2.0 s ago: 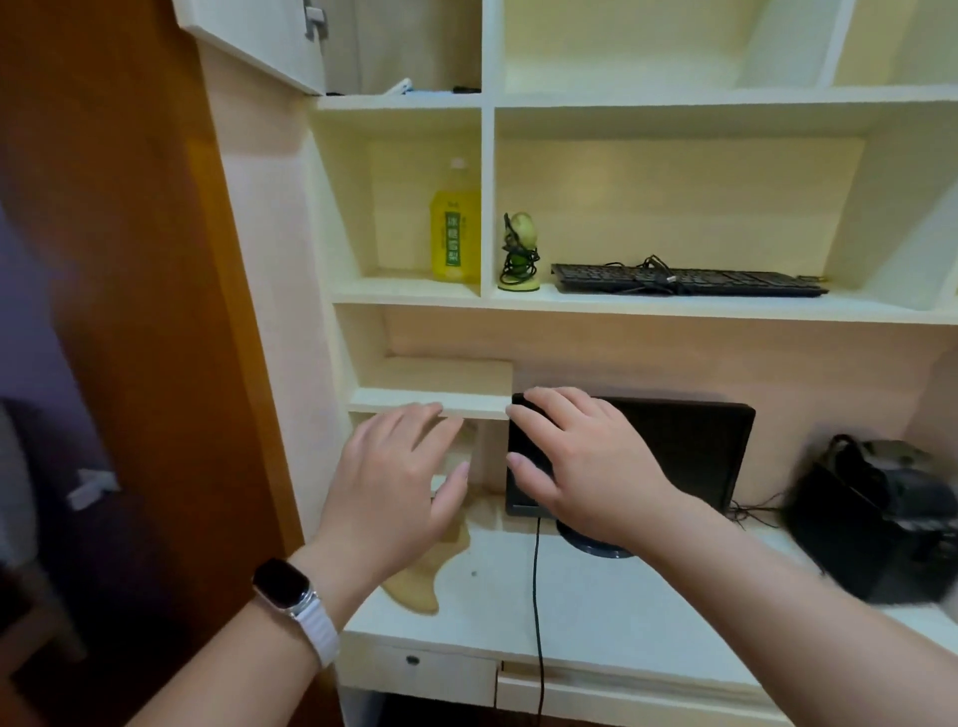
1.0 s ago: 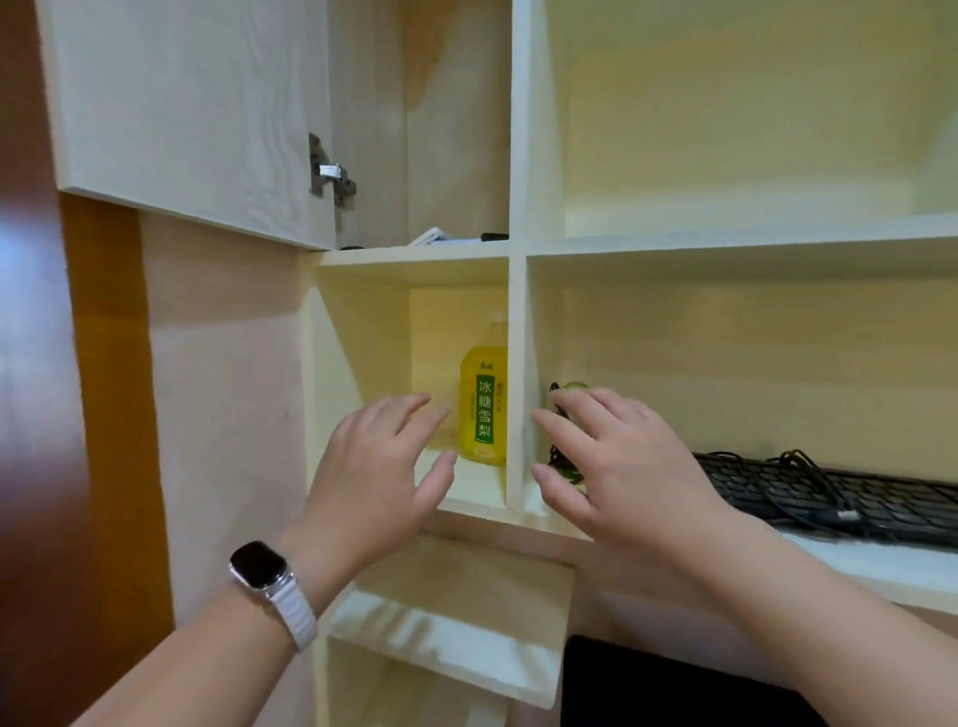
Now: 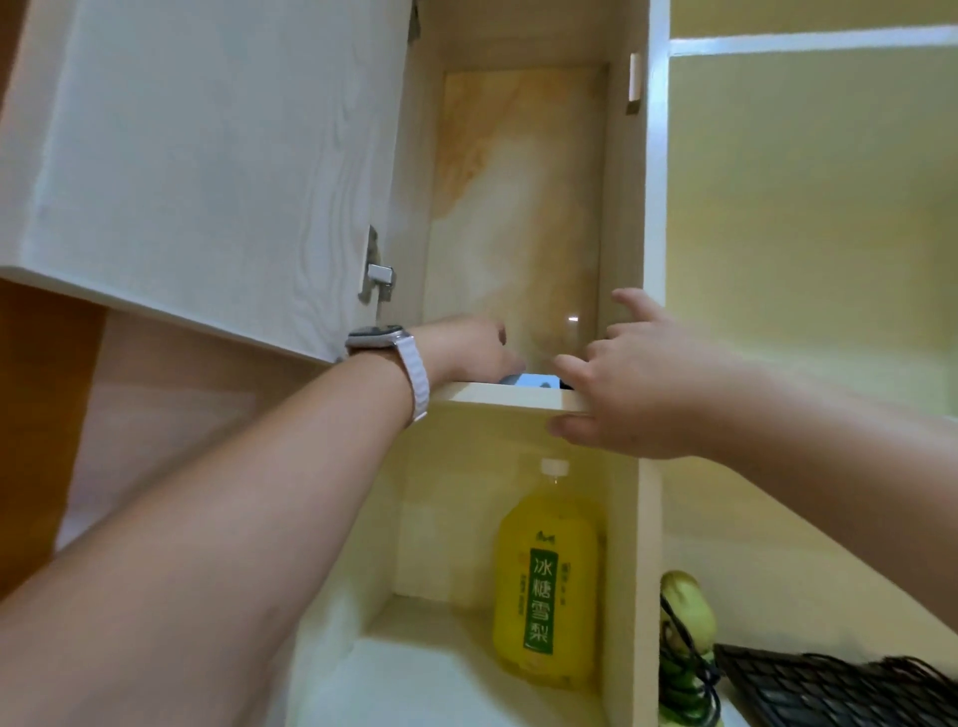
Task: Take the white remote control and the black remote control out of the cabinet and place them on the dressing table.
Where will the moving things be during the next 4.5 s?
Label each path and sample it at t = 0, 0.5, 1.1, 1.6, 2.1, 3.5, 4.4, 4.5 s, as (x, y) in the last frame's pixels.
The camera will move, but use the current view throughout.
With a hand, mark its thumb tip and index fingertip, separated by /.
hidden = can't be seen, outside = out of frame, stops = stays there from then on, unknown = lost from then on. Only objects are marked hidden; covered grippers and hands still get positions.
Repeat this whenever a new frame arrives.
white remote control: hidden hidden (489, 283) (468, 350) (528, 529) hidden hidden hidden
black remote with open battery compartment: (576, 381) (566, 383) (571, 378) (620, 368) (703, 536) hidden hidden hidden
left hand: (521, 358)/(499, 349) (489, 347)/(487, 357) (481, 321)/(489, 282) (483, 387)/(449, 338) (552, 553)/(522, 504) unknown
right hand: (549, 415)/(591, 384) (556, 409)/(574, 389) (634, 388)/(621, 377) (673, 446)/(670, 418) (719, 650)/(718, 625) unknown

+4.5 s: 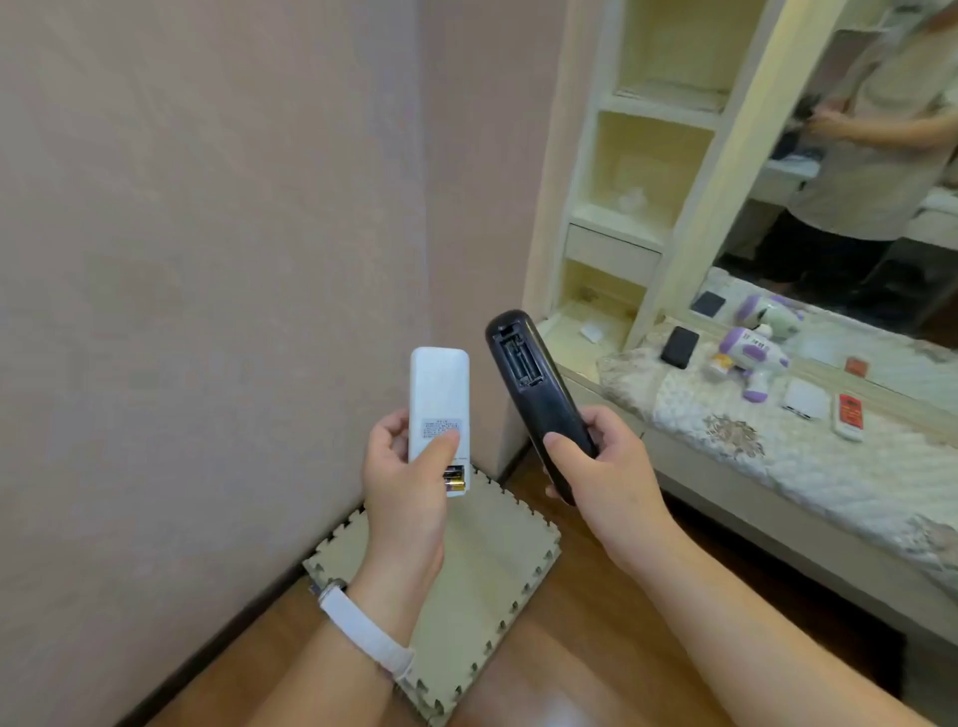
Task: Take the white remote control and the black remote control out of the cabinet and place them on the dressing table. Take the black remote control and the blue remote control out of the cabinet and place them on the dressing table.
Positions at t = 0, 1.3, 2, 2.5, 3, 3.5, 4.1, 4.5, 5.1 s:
white remote control: (440, 418) (907, 396) (855, 409) (869, 425) (860, 441) (860, 436) (863, 425) (863, 425) hidden
black remote with open battery compartment: (540, 402) outside outside (954, 436) (920, 447) (921, 443) (916, 433) (916, 433) hidden
left hand: (448, 434)/(420, 414) outside (897, 394)/(884, 384) (905, 405)/(893, 399) (905, 420)/(891, 414) (911, 419)/(890, 408) (876, 389)/(853, 382) (786, 383)/(763, 370) (646, 446)/(608, 426)
right hand: (546, 436)/(550, 424) outside outside outside (930, 447)/(931, 453) (938, 438)/(939, 450) (913, 389)/(896, 389) (817, 375)/(794, 362) (676, 409)/(639, 380)

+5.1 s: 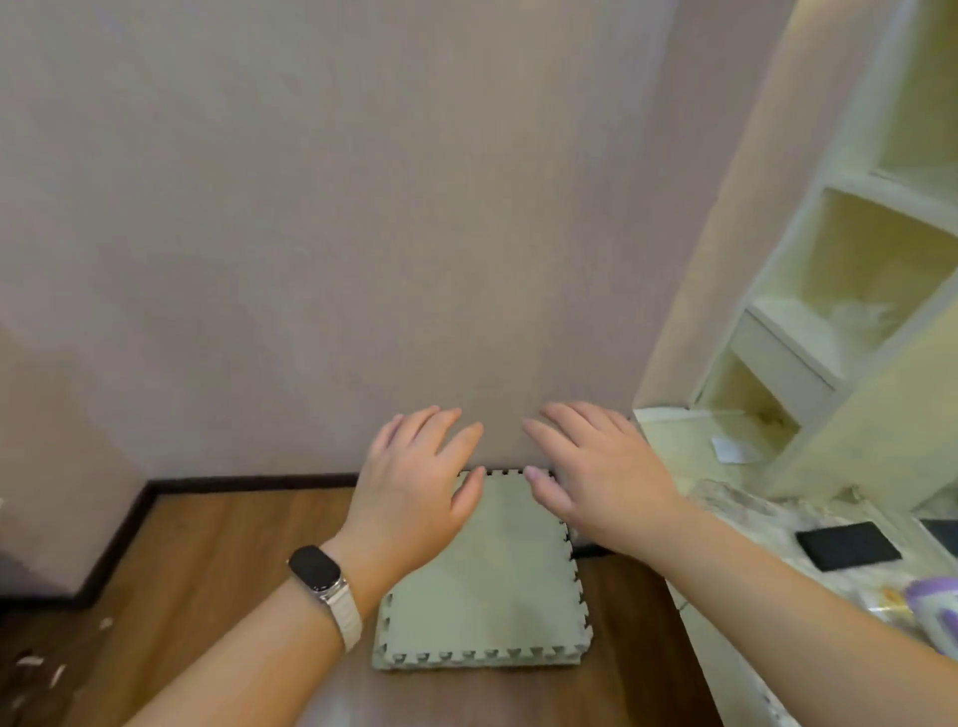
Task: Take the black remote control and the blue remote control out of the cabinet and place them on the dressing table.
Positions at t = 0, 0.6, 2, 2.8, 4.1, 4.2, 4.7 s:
left hand: (472, 472)/(466, 437) (292, 445)/(276, 421) unknown
right hand: (532, 470)/(537, 430) (344, 420)/(339, 392) unknown

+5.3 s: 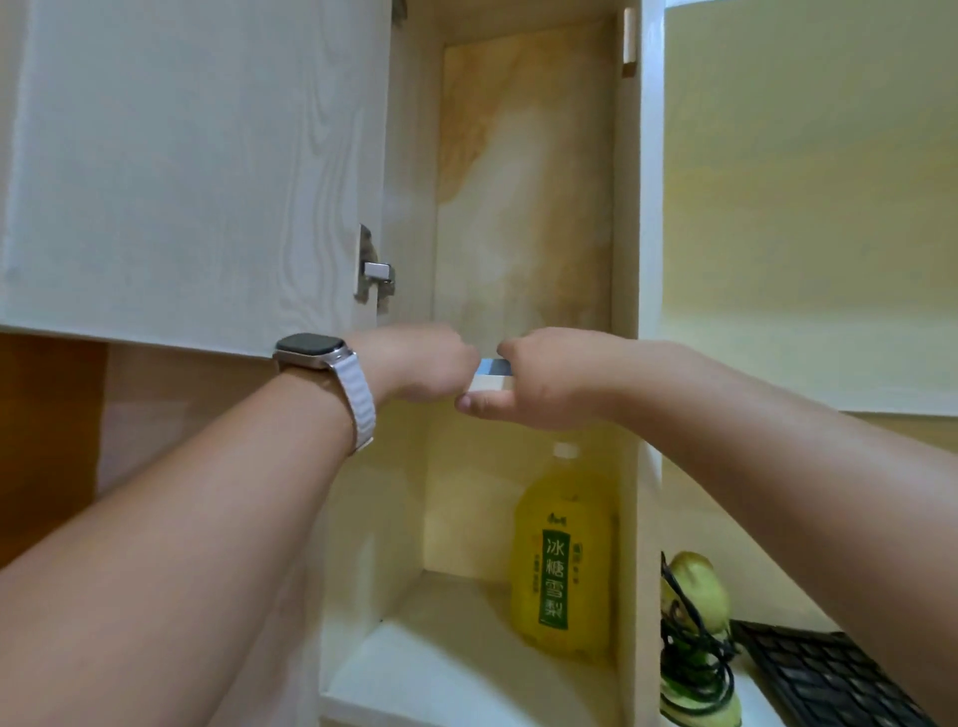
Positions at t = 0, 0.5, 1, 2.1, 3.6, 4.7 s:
slim black remote control: hidden hidden hidden (479, 339) outside hidden
light blue box-shaped remote: (493, 367) (507, 365) (498, 363) (577, 335) outside hidden
left hand: (455, 363)/(442, 378) (472, 356)/(455, 377) (459, 353)/(439, 382) (440, 398)/(440, 384) outside unknown
right hand: (458, 400)/(522, 390) (504, 388)/(537, 367) (496, 400)/(531, 368) (643, 384)/(639, 357) outside unknown

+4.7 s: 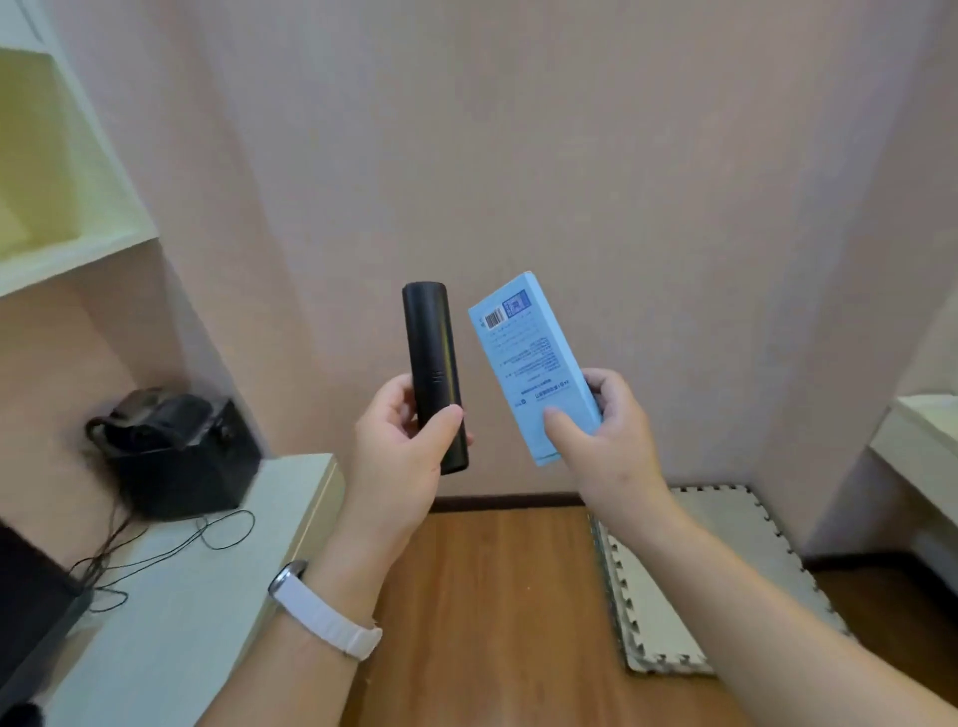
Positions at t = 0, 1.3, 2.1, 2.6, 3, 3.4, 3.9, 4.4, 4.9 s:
slim black remote control: (434, 376) outside outside outside outside outside outside outside outside
light blue box-shaped remote: (534, 367) outside outside hidden outside outside outside outside hidden
left hand: (457, 406)/(452, 378) outside outside outside outside outside outside outside outside
right hand: (552, 410)/(561, 384) outside outside unknown

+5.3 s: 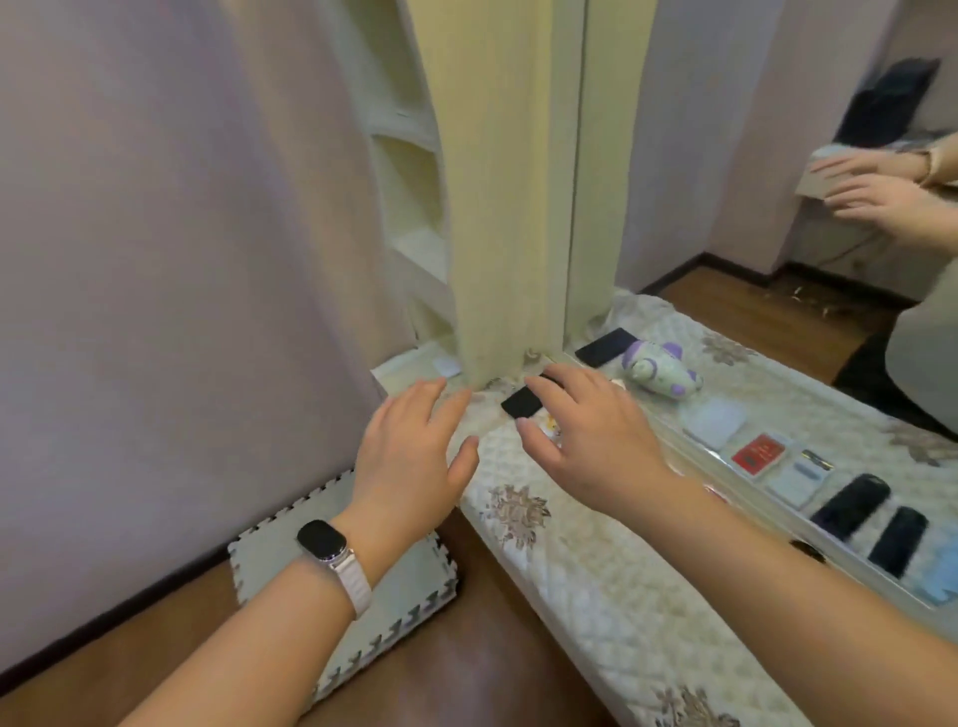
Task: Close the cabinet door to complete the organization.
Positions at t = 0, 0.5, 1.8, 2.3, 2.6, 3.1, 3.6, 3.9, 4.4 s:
left hand: (468, 438)/(457, 398) (81, 453)/(76, 412) unknown
right hand: (523, 419)/(533, 390) (135, 423)/(171, 383) outside unknown

